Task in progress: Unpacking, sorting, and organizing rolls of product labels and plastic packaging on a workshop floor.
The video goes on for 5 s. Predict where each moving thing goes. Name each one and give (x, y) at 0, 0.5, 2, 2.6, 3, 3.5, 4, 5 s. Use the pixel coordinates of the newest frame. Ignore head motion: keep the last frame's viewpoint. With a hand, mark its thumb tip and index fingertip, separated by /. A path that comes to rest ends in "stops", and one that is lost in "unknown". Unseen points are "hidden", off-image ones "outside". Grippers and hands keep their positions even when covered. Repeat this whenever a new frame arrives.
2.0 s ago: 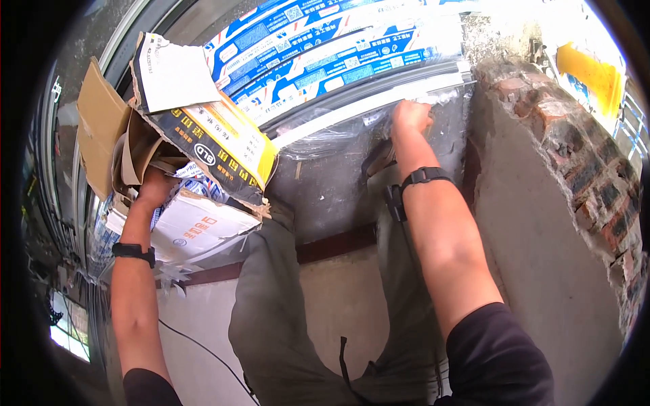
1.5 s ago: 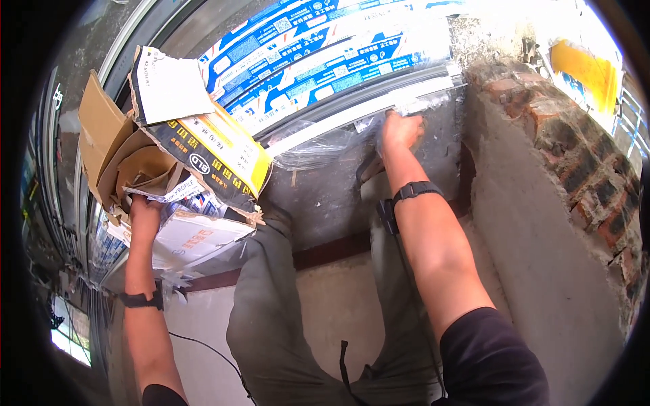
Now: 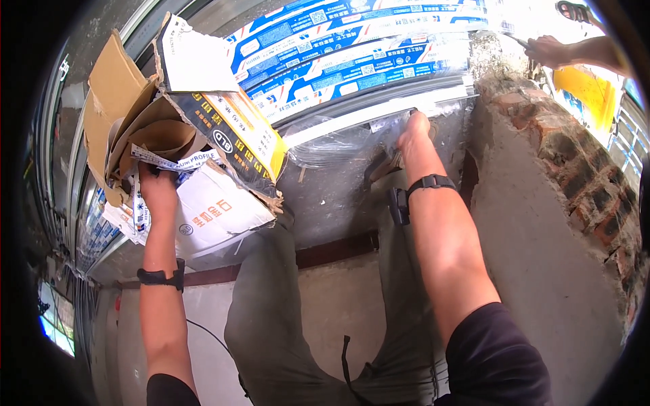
torn cardboard box: (185, 147) (183, 148) (160, 195) stops
stack of blue and white labels: hidden hidden (269, 200) (197, 209) (210, 219) (164, 275) (187, 262) (176, 286)
large clear plastic wrap: (350, 140) (354, 147) (198, 175) (153, 201) (167, 191) (127, 251) (139, 200) (133, 265)
left hand: (165, 163)/(150, 150) (162, 162)/(147, 147) (285, 282)/(235, 223) (228, 281)/(193, 235) (245, 275)/(206, 231) (192, 326)/(169, 269) (214, 315)/(180, 268) (180, 304)/(183, 269)
right hand: (416, 108)/(409, 111) (415, 108)/(403, 108) (297, 265)/(307, 156) (248, 240)/(259, 244) (249, 236)/(237, 229) (154, 276)/(149, 206) (201, 205)/(215, 201) (152, 316)/(136, 286)

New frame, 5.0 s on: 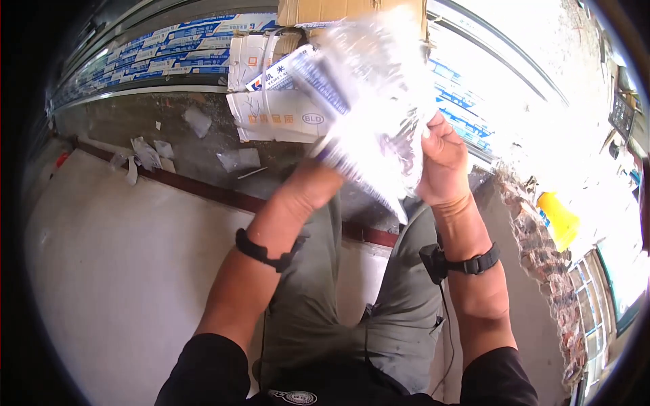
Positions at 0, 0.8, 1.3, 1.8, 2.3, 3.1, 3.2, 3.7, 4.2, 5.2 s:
stack of blue and white labels: (355, 137) (380, 116) (333, 113) (349, 112) (291, 96) (337, 133) (344, 133) (338, 141) (312, 118) (323, 123)
large clear plastic wrap: (384, 96) (431, 101) (388, 128) (482, 150) (618, 96) hidden hidden hidden hidden hidden
left hand: (360, 149)/(370, 132) (378, 160)/(373, 133) (375, 162)/(377, 131) (329, 118)/(334, 97) (280, 108)/(278, 93) (333, 141)/(337, 124) (341, 145)/(345, 127) (331, 153)/(335, 138) (313, 126)/(310, 104) (291, 127)/(293, 99)
right hand: (425, 134)/(412, 111) (404, 160)/(388, 130) (381, 167)/(376, 143) (520, 107)/(506, 106) unknown

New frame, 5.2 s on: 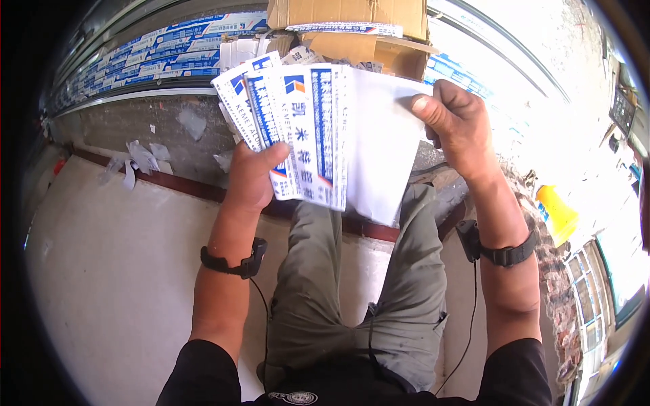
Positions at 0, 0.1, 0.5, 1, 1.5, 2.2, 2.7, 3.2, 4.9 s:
stack of blue and white labels: (320, 137) (318, 142) (323, 155) (304, 178) (320, 164) (304, 182) (320, 175) (333, 176) (320, 139)
left hand: (286, 141)/(287, 109) (282, 151)/(288, 111) (285, 175)/(299, 129) (291, 167)/(322, 134) (287, 184)/(312, 144) (285, 141)/(317, 128) (295, 140)/(323, 128) (289, 159)/(315, 142) (272, 174)/(282, 148)
right hand: (408, 100)/(435, 124) (407, 97)/(427, 117) (370, 171)/(376, 77) (333, 234)/(322, 133) (359, 146)/(356, 142) (352, 170)/(357, 141) (355, 161)/(374, 79) (358, 152)/(363, 112) (617, 88)/(607, 72)

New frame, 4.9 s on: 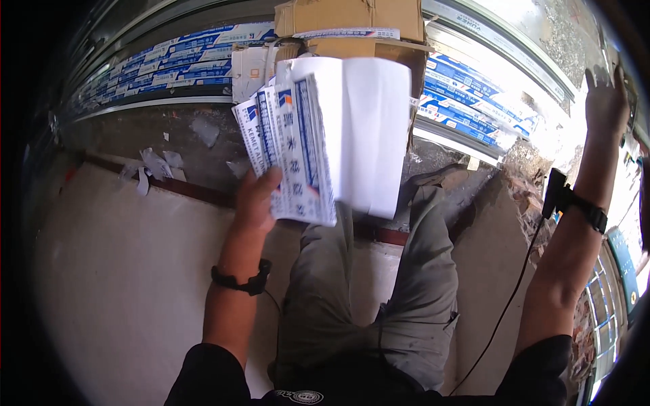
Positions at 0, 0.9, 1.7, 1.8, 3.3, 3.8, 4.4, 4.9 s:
torn cardboard box: (335, 46) (320, 93) (297, 121) (293, 116) (144, 218) (150, 230) (188, 196) (210, 191)
stack of blue and white labels: (323, 140) (288, 82) hidden hidden hidden hidden hidden hidden
white-backed label sheet: hidden hidden hidden hidden (135, 222) (135, 222) (135, 222) (155, 190)
left hand: (279, 172)/(288, 150) (285, 112)/(262, 99) (297, 149)/(293, 134) (298, 149)/(293, 133) (128, 244)/(129, 242) (152, 246)/(152, 246) (182, 233)/(185, 229) (200, 237)/(200, 236)
right hand: (602, 65)/(591, 53) (363, 95)/(351, 79) (325, 122)/(323, 112) (321, 120)/(318, 112) (129, 199)/(132, 198) (89, 201)/(92, 196) (123, 198)/(123, 198) (151, 195)/(151, 187)

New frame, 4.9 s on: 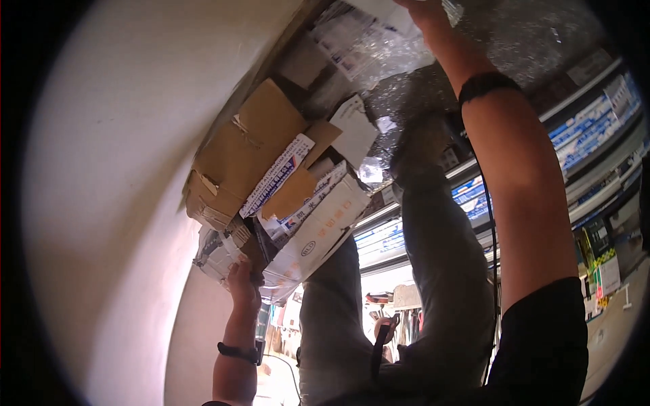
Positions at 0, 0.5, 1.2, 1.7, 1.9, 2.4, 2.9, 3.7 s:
torn cardboard box: (279, 193) (270, 201) (273, 189) (271, 189) (272, 191) (272, 186) (274, 190) (266, 195)
white-backed label sheet: (381, 10) (544, 75) (281, 226) (266, 232) hidden hidden hidden hidden
wide printed label sheet: (350, 41) (444, 58) (419, 66) (419, 66) (419, 66) (419, 66) (419, 66) (393, 83)
crinkled clear plastic sheet: (391, 56) (404, 122) (401, 102) (401, 102) (401, 102) (401, 102) (393, 136) (359, 138)
left hand: (247, 260)/(248, 261) (257, 246)/(257, 244) (264, 247)/(264, 248) (262, 259)/(259, 257) (273, 256)/(267, 242) (250, 213)/(242, 214) (257, 206)/(247, 205) (248, 223)/(238, 220)
right hand: outside (514, 117)/(491, 96) (322, 189)/(311, 177) (256, 208)/(252, 190) (259, 202)/(253, 179) (318, 170)/(312, 158) (389, 160)/(379, 135) (400, 69)/(403, 53)

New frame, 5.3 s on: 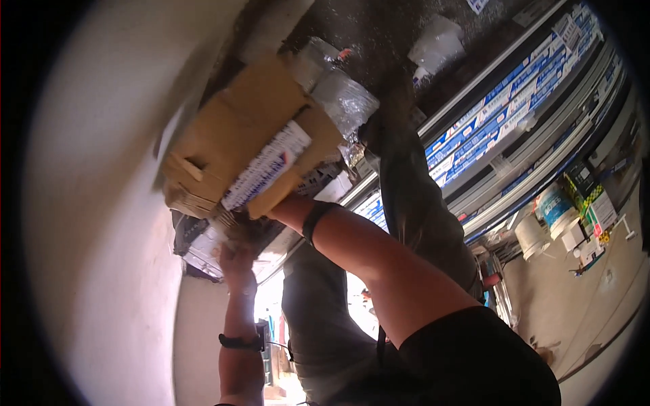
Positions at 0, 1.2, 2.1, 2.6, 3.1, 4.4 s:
torn cardboard box: (259, 173) (286, 146) outside outside outside hidden
small blue and white label: (477, 5) (477, 5) (477, 5) outside outside (547, 21)
small clear plastic piece: (437, 46) (437, 46) (445, 20) (471, 22) (485, 50) (523, 44)
left hand: (245, 245)/(240, 240) (265, 289)/(240, 254) (377, 35)/(341, 12) outside outside unknown
right hand: (246, 192)/(240, 167) (478, 68)/(474, 60) (473, 20)/(479, 19) outside (511, 13)/(503, 17) (540, 31)/(549, 35)

